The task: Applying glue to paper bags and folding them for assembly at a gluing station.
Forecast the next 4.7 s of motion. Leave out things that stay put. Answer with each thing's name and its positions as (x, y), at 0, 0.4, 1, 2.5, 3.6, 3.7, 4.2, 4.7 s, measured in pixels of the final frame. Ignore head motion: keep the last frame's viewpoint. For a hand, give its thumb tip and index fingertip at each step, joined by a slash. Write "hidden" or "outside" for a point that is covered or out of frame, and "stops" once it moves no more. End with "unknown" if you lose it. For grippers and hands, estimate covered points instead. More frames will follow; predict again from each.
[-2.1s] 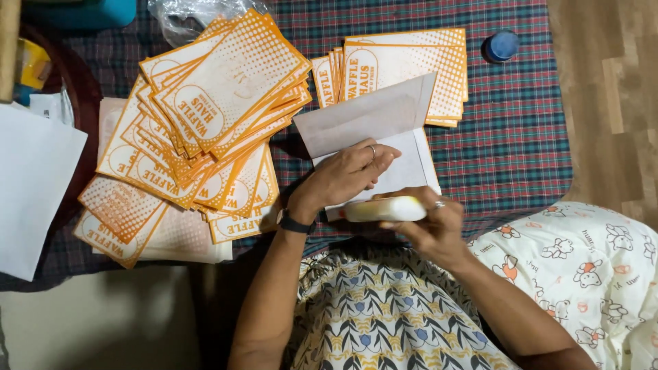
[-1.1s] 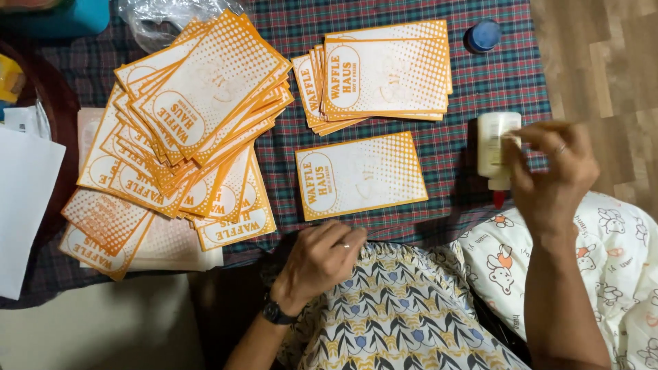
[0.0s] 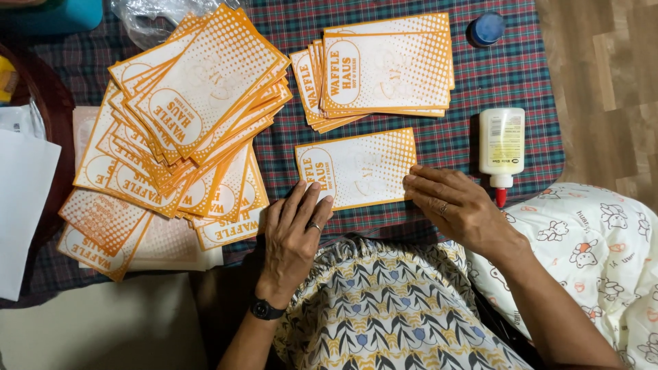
white glue bottle with red nozzle: (502, 147) (502, 147) (502, 147) (502, 147) (501, 146) (504, 149) (521, 156) (485, 160)
orange and white Waffle Haus paper bag: (357, 170) (357, 170) (358, 170) (361, 174) (205, 90) stops
orange and white Waffle Haus paper bag: (387, 72) (387, 72) (387, 72) (387, 71) (372, 162) stops
left hand: (330, 214)/(330, 200) (330, 212)/(328, 199) (330, 206)/(326, 198) (401, 240)/(369, 159) (376, 206)/(376, 174) (376, 207)/(378, 182) (351, 158)/(353, 168) (391, 176)/(414, 178)
right hand: (414, 197)/(402, 193) (412, 198)/(402, 194) (419, 197)/(400, 139) (414, 129)/(403, 80) (488, 154)/(531, 114) (488, 158)/(515, 126) (529, 172)/(552, 152) (483, 175)/(511, 178)

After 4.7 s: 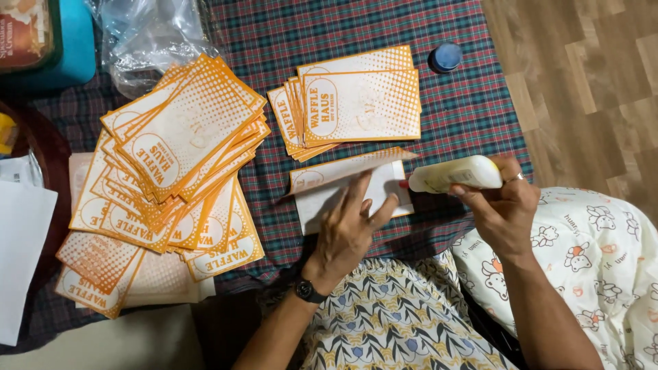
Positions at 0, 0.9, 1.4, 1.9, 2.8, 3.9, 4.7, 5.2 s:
white glue bottle with red nozzle: (454, 176) (461, 193) (468, 196) (402, 218) (488, 170) (465, 168) stops
left hand: (369, 197)/(387, 198) (395, 229)/(373, 170) (387, 211)/(372, 171) (359, 188)/(355, 201) (376, 265)/(374, 250) (328, 233)/(328, 219) (340, 243)/(337, 223) (381, 199)/(372, 192)
right hand: (455, 190)/(481, 190) (464, 211)/(498, 218) (471, 215)/(485, 196) (404, 226)/(414, 204) (497, 154)/(512, 141) (397, 209)/(385, 207) (400, 210)/(390, 188) (401, 208)/(391, 151)

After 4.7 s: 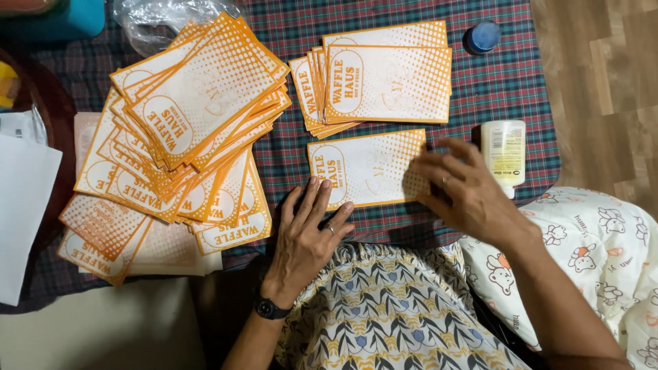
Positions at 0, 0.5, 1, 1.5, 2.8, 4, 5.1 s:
white glue bottle with red nozzle: (504, 155) (504, 155) (504, 155) (504, 155) (503, 161) (473, 140) (501, 185)
orange and white Waffle Haus paper bag: (369, 170) (369, 170) (368, 171) (358, 170) (187, 108) stops
orange and white Waffle Haus paper bag: (389, 84) (389, 84) (389, 84) (389, 84) (365, 172) stops
left hand: (353, 226)/(353, 205) (401, 183)/(392, 175) (324, 173)/(318, 145) (375, 191)/(333, 150) (381, 214)/(375, 189) (396, 189)/(389, 167) (402, 197)/(386, 152)
right hand: (418, 196)/(411, 172) (419, 194)/(416, 133) (420, 197)/(415, 133) (416, 147)/(425, 123) (489, 169)/(508, 149) (460, 150)/(491, 129) (498, 201)/(517, 197)

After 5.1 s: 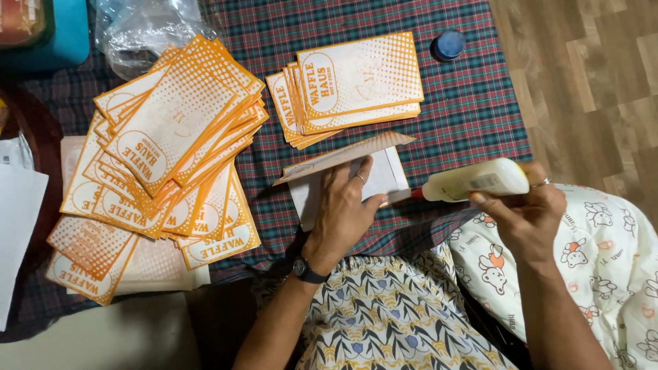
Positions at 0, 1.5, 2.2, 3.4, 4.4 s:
white glue bottle with red nozzle: (475, 182) (468, 148) (457, 147) stops
orange and white Waffle Haus paper bag: (347, 181) (334, 179) stops
left hand: (385, 200)/(367, 157) (358, 199)/(350, 204) (311, 219)/(312, 216) (313, 215)/(310, 214) (350, 179)/(350, 147)
right hand: (475, 198)/(493, 193) (477, 141)/(501, 121) (386, 212)/(376, 213) (376, 214)/(373, 213) (382, 212)/(371, 152)

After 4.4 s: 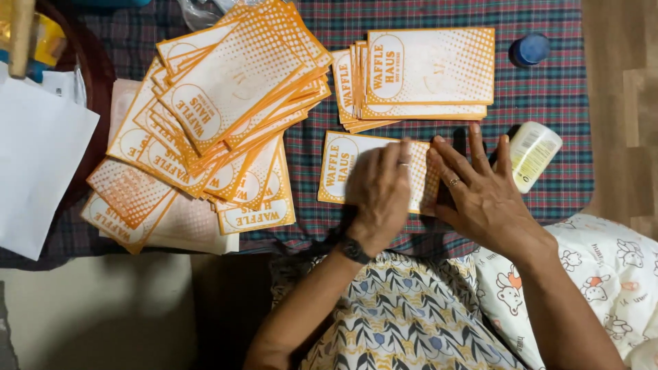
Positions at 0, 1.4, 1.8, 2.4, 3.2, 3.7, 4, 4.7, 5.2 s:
white glue bottle with red nozzle: (532, 156) (532, 156) (532, 156) (532, 156) (524, 158) (542, 138) (517, 158) (516, 179) (537, 193)
orange and white Waffle Haus paper bag: (378, 173) (356, 199) (240, 80) (235, 85) stops
orange and white Waffle Haus paper bag: (430, 67) (422, 111) (397, 168) (396, 166) (397, 165) (394, 154) (394, 155) (392, 153) (394, 162)
left hand: (395, 171)/(404, 138) (329, 201)/(350, 180) (311, 126)/(269, 80) (386, 191)/(383, 180) (429, 175)/(410, 184) (438, 197)/(419, 126) (440, 208)/(419, 125) (435, 222)/(416, 129) (427, 197)/(420, 131)
right hand: (426, 211)/(429, 148) (450, 144)/(435, 131) (454, 194)/(442, 173) (474, 189)/(462, 173) (511, 167)/(563, 135) (527, 156)/(577, 125) (508, 171)/(549, 160) (506, 193)/(541, 181) (532, 210)/(567, 196)

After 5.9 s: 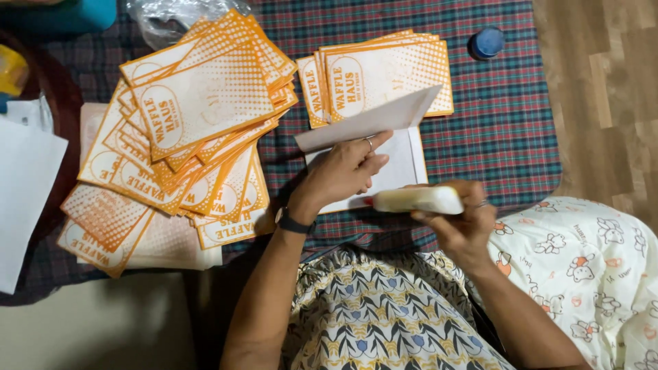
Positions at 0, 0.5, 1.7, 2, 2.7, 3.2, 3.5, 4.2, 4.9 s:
white glue bottle with red nozzle: (416, 200) (364, 201) (487, 154) stops
orange and white Waffle Haus paper bag: (366, 156) (364, 158) (369, 166) (368, 166) (367, 169) (368, 170) (367, 170) (364, 172) (368, 230)
left hand: (386, 157)/(389, 136) (382, 142)/(385, 161) (337, 212)/(338, 201) (334, 212)/(338, 200) (341, 215)/(340, 205) (341, 220)/(337, 206) (380, 171)/(384, 160) (339, 174)/(303, 144) (351, 231)/(381, 207)
right hand: (411, 210)/(435, 189) (368, 212)/(388, 183) (425, 190)/(412, 188) (424, 193)/(410, 191) (421, 195)/(410, 195) (431, 188)/(408, 133) (427, 194)/(409, 134) (420, 196)/(405, 135) (417, 127)/(404, 91)

